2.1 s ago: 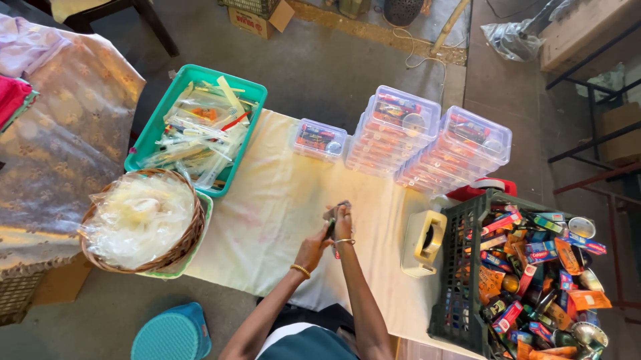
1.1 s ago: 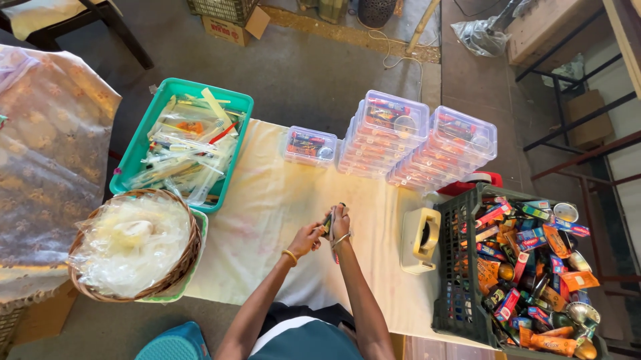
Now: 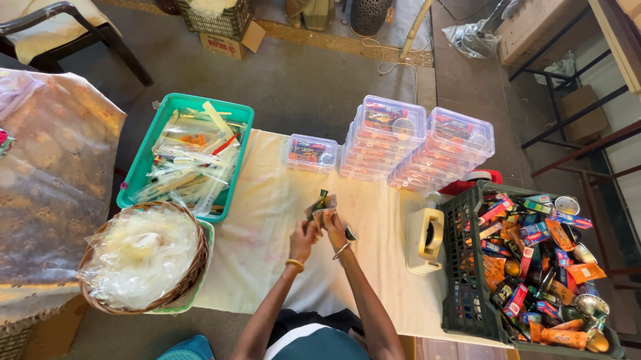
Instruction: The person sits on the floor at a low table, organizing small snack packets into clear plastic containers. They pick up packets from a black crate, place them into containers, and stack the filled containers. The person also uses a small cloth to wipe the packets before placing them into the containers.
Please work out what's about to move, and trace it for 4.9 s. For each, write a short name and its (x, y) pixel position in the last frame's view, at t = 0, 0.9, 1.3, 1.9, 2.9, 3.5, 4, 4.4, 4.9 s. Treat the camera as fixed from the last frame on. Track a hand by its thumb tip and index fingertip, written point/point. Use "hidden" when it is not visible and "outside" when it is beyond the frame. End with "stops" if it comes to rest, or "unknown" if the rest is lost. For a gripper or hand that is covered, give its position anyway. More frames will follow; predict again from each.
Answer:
small dark green bottle: (320, 204) (325, 228) (322, 237) (324, 234) (328, 234) (317, 229) (322, 234) (332, 237) (333, 244)
small brown cloth: (322, 207) (339, 210) (330, 211) (337, 212) (332, 243) (343, 232) (336, 237) (344, 235) (349, 233)
left hand: (313, 221)/(312, 226) (317, 228)/(323, 242) (318, 227)/(325, 241) (324, 228)/(329, 246) (325, 226)/(325, 222) (319, 231)/(318, 226) (319, 223)/(313, 228) (322, 233)/(321, 229) (326, 244)/(320, 241)
right hand: (329, 211)/(322, 206) (343, 207)/(331, 211) (328, 208)/(321, 215) (339, 210)/(326, 219) (338, 224)/(338, 239) (325, 231)/(329, 229) (330, 230)/(335, 233) (351, 222)/(348, 236) (356, 229)/(353, 239)

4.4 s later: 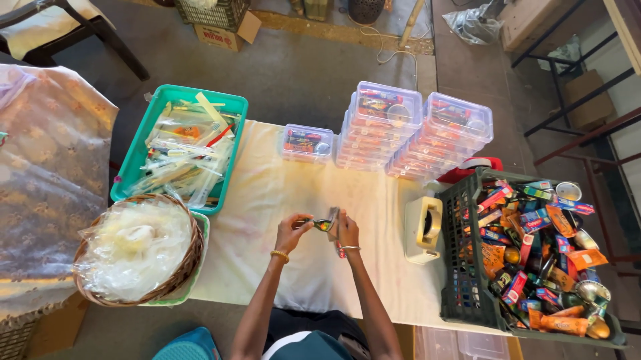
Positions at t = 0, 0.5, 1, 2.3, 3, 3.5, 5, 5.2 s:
small dark green bottle: (319, 224) (322, 231) (276, 212) stops
small brown cloth: (334, 223) (339, 221) (356, 216) (339, 217) (328, 219) (341, 219) (353, 213) (338, 209)
red and blue toothpaste box: (340, 249) (340, 249) (340, 249) (342, 214) (323, 216) (324, 246) (323, 238) (319, 236)
left hand: (310, 220)/(310, 217) (315, 232)/(310, 229) (283, 228)/(274, 225) (333, 236)/(333, 229) (332, 239)/(327, 214) (324, 237)/(331, 246) (320, 226)/(325, 243) (319, 225)/(326, 243)
right hand: (340, 209)/(338, 224) (345, 216)/(343, 227) (367, 220)/(364, 218) (346, 207)/(341, 208) (336, 211)/(332, 202) (353, 206)/(341, 210) (354, 207)/(344, 210) (340, 207)/(329, 210)

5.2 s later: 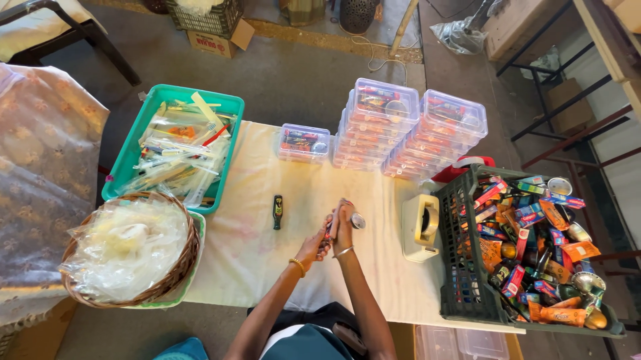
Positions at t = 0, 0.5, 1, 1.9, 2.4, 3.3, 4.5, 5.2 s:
small brown cloth: (342, 209) (357, 215) (332, 230) (322, 234) (320, 237) (335, 216) (338, 222) (319, 225)
red and blue toothpaste box: (330, 227) (326, 229) (315, 225) (309, 227) (297, 217) (320, 206) (328, 228) (329, 217)
left hand: (323, 224)/(329, 243) (324, 236)/(316, 236) (305, 219)/(301, 223) (302, 217)/(299, 218) (304, 220)/(308, 221) (313, 218)/(310, 203) (326, 238)/(324, 233) (319, 234)/(322, 246)
right hand: (343, 207)/(332, 210) (346, 209)/(344, 209) (330, 213)/(331, 211) (304, 243)/(312, 224) (317, 235)/(319, 224) (343, 212)/(329, 202) (340, 213)/(328, 216) (327, 216)/(323, 216)

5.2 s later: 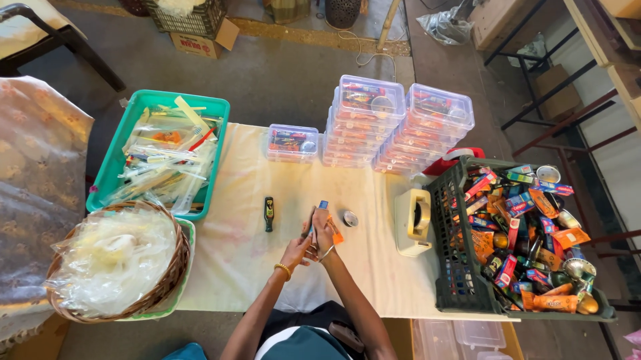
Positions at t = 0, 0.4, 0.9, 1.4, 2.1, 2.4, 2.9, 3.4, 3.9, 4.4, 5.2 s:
small brown cloth: (311, 224) (321, 221) (323, 226) (327, 226) (327, 211) (330, 218) (327, 221) (345, 218) (345, 223) (349, 226) (333, 222)
red and blue toothpaste box: (320, 216) (314, 230) (302, 227) (309, 231) (329, 221) (323, 235) (316, 240) (323, 236) (317, 237) (317, 239) (313, 246)
left hand: (311, 233)/(315, 245) (306, 231)/(309, 244) (294, 225)/(295, 224) (298, 227)/(300, 234) (314, 229)/(317, 222) (319, 239)/(320, 239) (321, 248)/(316, 238) (313, 239)/(315, 244) (315, 238)/(312, 244) (316, 245)/(310, 235) (312, 251)/(311, 240)
right hand: (318, 215)/(314, 215) (327, 214)/(318, 218) (319, 217)/(321, 220) (326, 215)/(324, 223) (357, 215)/(331, 204) (332, 213)/(326, 215) (320, 218)/(318, 222) (335, 213)/(335, 214) (335, 215)/(335, 216) (340, 214)/(336, 221) (320, 220)/(327, 226)

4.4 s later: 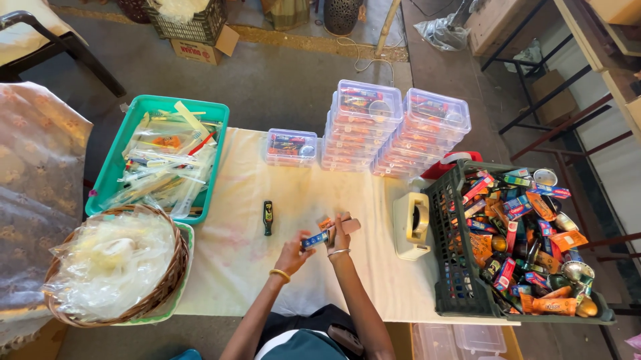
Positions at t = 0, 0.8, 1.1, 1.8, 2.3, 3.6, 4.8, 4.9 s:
small brown cloth: (348, 226) (332, 222) (338, 219) (317, 217) (305, 223) (340, 223) (330, 222) (326, 221)
red and blue toothpaste box: (316, 239) (313, 246) (304, 220) (300, 212) (309, 222) (319, 241) (259, 203) (259, 203)
left hand: (315, 245)/(308, 235) (310, 251)/(310, 240) (297, 232)/(298, 226) (293, 224)/(302, 232) (314, 240)/(302, 240) (319, 248)/(307, 257) (279, 237)/(280, 243) (285, 244)/(285, 249)
right hand: (338, 214)/(335, 222) (319, 220)/(326, 226) (341, 211)/(338, 209) (332, 215)/(319, 203) (317, 204)/(305, 209) (332, 217)/(331, 224) (325, 224)/(344, 214) (317, 230)/(331, 215)

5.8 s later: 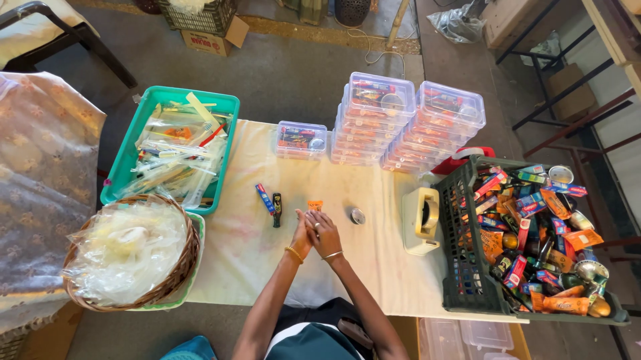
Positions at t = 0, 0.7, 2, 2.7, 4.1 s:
small brown cloth: (311, 221) (320, 222) (312, 223) (301, 223) (298, 216)
small orange tube: (314, 209) (297, 224) (311, 237) (310, 223) (312, 217)
left hand: (298, 209)/(323, 213) (272, 217)/(295, 212) (292, 216)/(320, 220) (283, 215)/(312, 214) (286, 213)/(311, 211)
right hand: (312, 227)/(309, 213) (325, 217)/(317, 220) (318, 224)/(319, 215) (302, 234)/(303, 218) (302, 230)/(301, 213)

